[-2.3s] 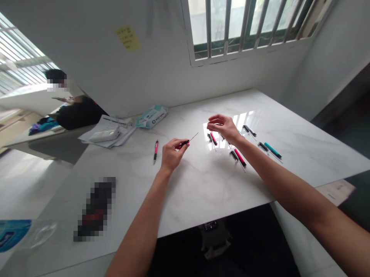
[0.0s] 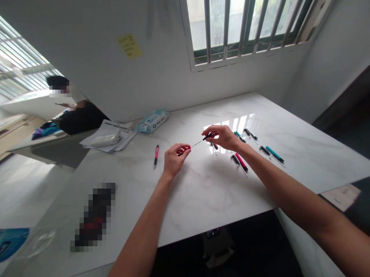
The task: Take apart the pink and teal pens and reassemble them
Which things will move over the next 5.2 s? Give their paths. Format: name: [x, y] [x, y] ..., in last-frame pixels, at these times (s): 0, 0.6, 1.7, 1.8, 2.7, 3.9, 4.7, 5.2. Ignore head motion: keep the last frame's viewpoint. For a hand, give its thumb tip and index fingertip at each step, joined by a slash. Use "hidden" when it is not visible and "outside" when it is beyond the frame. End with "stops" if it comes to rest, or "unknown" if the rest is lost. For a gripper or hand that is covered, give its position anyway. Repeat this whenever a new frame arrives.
black pen grip: [208, 136] [206, 139] [199, 146] [200, 146] [197, 148] [198, 150] [198, 150] [196, 156]
left hand: [191, 149]/[191, 148] [193, 150]/[192, 149] [196, 151]/[195, 150] [196, 151]/[195, 150] [195, 150]/[194, 150] [196, 152]/[195, 151] [195, 150]/[193, 148] [156, 154]/[154, 151]
right hand: [206, 140]/[202, 137] [204, 142]/[202, 139] [200, 149]/[198, 145] [202, 149]/[199, 144] [200, 148]/[201, 146] [199, 149]/[203, 149] [198, 152]/[198, 152] [200, 159]/[196, 156]

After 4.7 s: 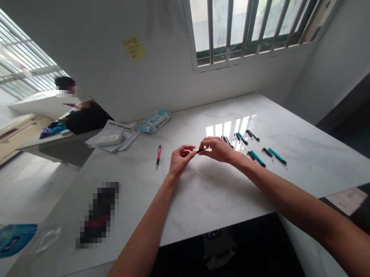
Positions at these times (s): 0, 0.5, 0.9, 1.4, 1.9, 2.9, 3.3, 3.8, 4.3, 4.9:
pink pen barrel: [190, 154] [188, 153] [185, 151] [170, 154] [162, 156] [162, 154] stops
black pen grip: [200, 151] [198, 156] [192, 155] [174, 159] [163, 164] [161, 163] stops
black pen grip: hidden [211, 143] [211, 143] [211, 143] [211, 143] [211, 143] [211, 143] [211, 141] [195, 142] [188, 144]
left hand: [197, 151]/[195, 149] [158, 154]/[157, 151] [158, 159]/[157, 157] [156, 161]/[157, 160] [156, 160]/[157, 160] [158, 160]/[158, 158] [157, 157]/[159, 155] [174, 152]/[176, 149] [203, 141]/[201, 141] [194, 145]/[189, 144]
right hand: [200, 153]/[200, 152] [202, 159]/[198, 157] [195, 157]/[190, 158] [175, 164]/[173, 155] [160, 168]/[162, 161] [165, 168]/[159, 159] [216, 144]/[206, 130] [215, 146]/[205, 132] [201, 150]/[192, 136] [210, 136]/[207, 135]

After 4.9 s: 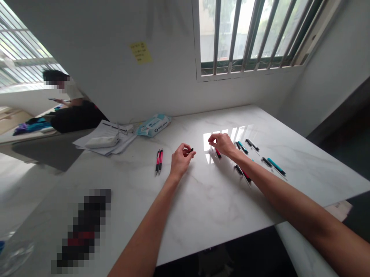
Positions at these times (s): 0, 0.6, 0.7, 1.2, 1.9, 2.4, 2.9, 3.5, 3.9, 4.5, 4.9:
pink pen barrel: [218, 153] [218, 153] [218, 153] [218, 153] [218, 153] [218, 153] [218, 153] [218, 153] [217, 150] [203, 157] [201, 152]
black pen grip: [190, 150] [202, 152] [202, 152] [203, 152] [204, 154] [206, 154] [205, 154] [200, 148] [199, 147] [198, 147] [201, 149]
small silver pen tip: [209, 142] [207, 151] [207, 150] [207, 152] [208, 154] [210, 153] [209, 153] [205, 150] hidden hidden hidden
left hand: [196, 151]/[191, 150] [206, 153]/[204, 152] [206, 153]/[204, 153] [207, 154]/[204, 153] [210, 155]/[206, 154] [211, 156]/[207, 154] [212, 156]/[208, 155] [204, 149]/[200, 143] [206, 151]/[201, 147] [206, 150]/[200, 147] [206, 151]/[203, 148]
right hand: [211, 142]/[209, 142] [207, 153]/[207, 148] [207, 153]/[207, 148] [207, 153]/[206, 151] [208, 153]/[209, 154] [209, 151]/[211, 156] [210, 153]/[211, 155] [212, 149]/[210, 144] [222, 157]/[211, 140] [210, 157]/[205, 142] [214, 149]/[211, 149]

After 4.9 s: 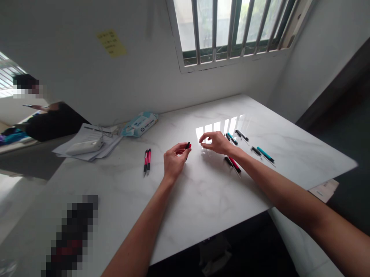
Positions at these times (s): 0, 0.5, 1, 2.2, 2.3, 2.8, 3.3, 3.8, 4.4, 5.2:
pink pen barrel: [188, 148] [191, 150] [189, 149] [191, 153] [191, 153] [190, 150] [183, 150] [182, 151] [183, 151] [179, 150]
black pen grip: [188, 145] [191, 146] [189, 146] [191, 147] [192, 147] [186, 144] [183, 143] [186, 147] [188, 147] [207, 130]
thin pen refill: hidden hidden hidden [201, 131] [200, 132] [187, 137] [186, 135] [194, 141] [195, 141] [191, 142]
left hand: [193, 147]/[190, 145] [196, 150]/[194, 147] [194, 148]/[192, 146] [197, 149]/[194, 147] [197, 150]/[195, 147] [193, 147]/[189, 144] [188, 146]/[184, 142] [190, 149]/[189, 146] [192, 149]/[190, 147] [184, 148]/[185, 146]
right hand: [202, 145]/[199, 145] [197, 145]/[192, 144] [209, 147]/[205, 150] [197, 137]/[195, 137] [196, 139]/[195, 138] [204, 137]/[199, 138] [203, 143]/[201, 145] [200, 133]/[202, 130] [198, 138]/[198, 131] [205, 132]/[202, 129]

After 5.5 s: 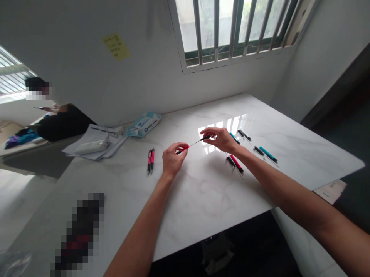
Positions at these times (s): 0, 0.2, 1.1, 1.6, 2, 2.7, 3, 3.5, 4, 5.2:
pink pen barrel: [183, 149] [184, 150] [188, 151] [188, 151] [188, 151] [189, 152] [190, 152] [190, 152] [191, 155] [153, 161]
black pen grip: [205, 138] [205, 139] [198, 145] [198, 146] [197, 146] [198, 147] [199, 148] [200, 148] [198, 153] [158, 165]
left hand: [187, 149]/[189, 147] [188, 150]/[190, 148] [193, 151]/[194, 149] [193, 151]/[195, 149] [193, 151]/[195, 149] [195, 151]/[196, 149] [195, 151]/[196, 149] [196, 152]/[197, 151] [189, 148]/[189, 145] [149, 164]/[149, 163]
right hand: [203, 140]/[200, 135] [203, 141]/[200, 136] [202, 147]/[200, 143] [201, 146]/[202, 146] [200, 146]/[202, 147] [200, 147]/[203, 147] [200, 147]/[204, 148] [199, 143]/[207, 152] [198, 155]/[199, 153] [162, 168]/[160, 160]

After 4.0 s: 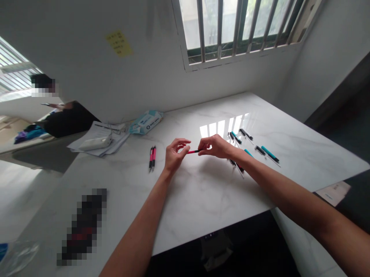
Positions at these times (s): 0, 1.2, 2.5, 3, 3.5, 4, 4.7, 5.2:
pink pen barrel: [191, 152] [154, 157] hidden [156, 154] stops
black pen grip: [199, 151] [160, 162] hidden [156, 163] stops
black pen grip: hidden [218, 141] [218, 141] [218, 135] [199, 144] [194, 143] [196, 142] [198, 143]
small silver pen tip: hidden hidden hidden hidden hidden [215, 139] [205, 137] [202, 140]
left hand: [190, 146]/[190, 143] [150, 161]/[151, 159] [156, 155]/[157, 153] [189, 139]/[191, 138] [203, 145]/[199, 143] [197, 144]/[196, 142] [198, 144]/[197, 143] [201, 145]/[200, 144]
right hand: [199, 153]/[200, 151] [163, 165]/[162, 157] [223, 142]/[214, 128] [220, 140]/[211, 128] [204, 148]/[196, 134] [216, 139]/[216, 138] [205, 137]/[205, 135] [202, 142]/[202, 139]

